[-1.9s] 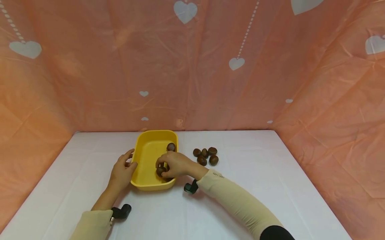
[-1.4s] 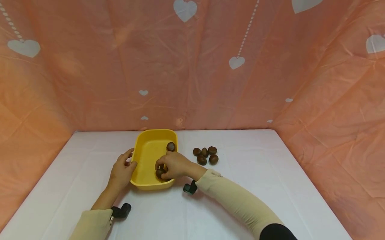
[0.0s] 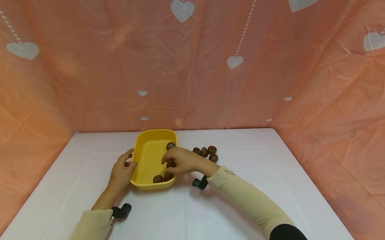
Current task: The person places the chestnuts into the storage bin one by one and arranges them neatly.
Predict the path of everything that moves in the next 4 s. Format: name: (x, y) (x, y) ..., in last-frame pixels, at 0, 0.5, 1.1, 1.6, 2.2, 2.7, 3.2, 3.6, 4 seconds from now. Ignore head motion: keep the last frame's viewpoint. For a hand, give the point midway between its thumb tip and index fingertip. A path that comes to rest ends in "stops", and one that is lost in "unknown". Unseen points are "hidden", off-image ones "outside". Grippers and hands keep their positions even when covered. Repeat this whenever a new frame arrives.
right hand: (163, 167) (176, 162) (193, 160) (199, 162) (200, 160) (199, 161) (199, 164) stops

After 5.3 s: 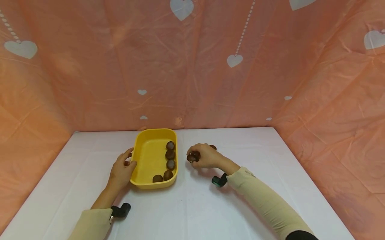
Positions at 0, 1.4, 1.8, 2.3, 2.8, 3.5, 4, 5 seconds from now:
brown chestnut: (192, 157) (166, 156) (161, 160) (160, 162) (159, 163) (159, 170) stops
right hand: (188, 160) (162, 159) (157, 162) (156, 164) (155, 166) (157, 166) (156, 166) (175, 159)

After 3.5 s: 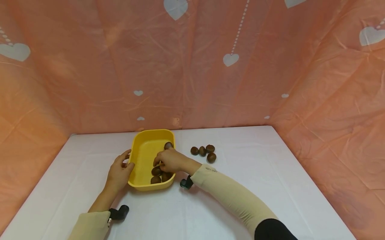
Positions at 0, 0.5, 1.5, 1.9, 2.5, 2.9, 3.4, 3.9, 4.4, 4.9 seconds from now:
brown chestnut: (211, 158) (211, 158) (211, 158) (211, 158) (211, 158) (211, 157) (211, 157) (210, 156) (206, 154) (194, 150)
right hand: (155, 167) (154, 167) (173, 159) (186, 156) (202, 157) (207, 158) (208, 159) (207, 159) (202, 156) (190, 152)

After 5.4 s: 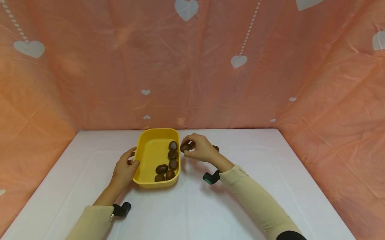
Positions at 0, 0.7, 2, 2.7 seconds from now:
brown chestnut: (185, 147) (166, 153) (162, 159) (163, 159)
right hand: (181, 149) (162, 155) (159, 161) (158, 161)

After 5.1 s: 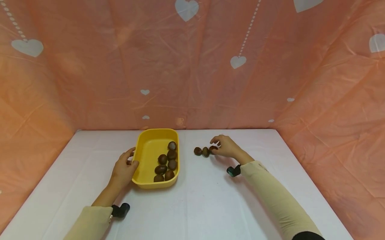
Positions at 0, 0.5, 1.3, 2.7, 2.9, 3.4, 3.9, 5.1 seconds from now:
brown chestnut: (214, 149) (214, 148) (213, 147) (179, 139) (175, 141) (166, 147) (164, 148) (163, 149)
right hand: (210, 147) (210, 150) (209, 149) (174, 141) (170, 143) (161, 147) (158, 149) (158, 151)

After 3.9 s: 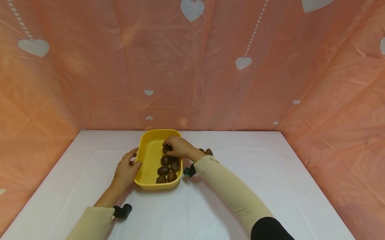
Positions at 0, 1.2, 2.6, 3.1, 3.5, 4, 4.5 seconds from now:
right hand: (161, 150) (161, 152) (179, 145) (196, 148) (204, 151) (205, 154) (207, 154)

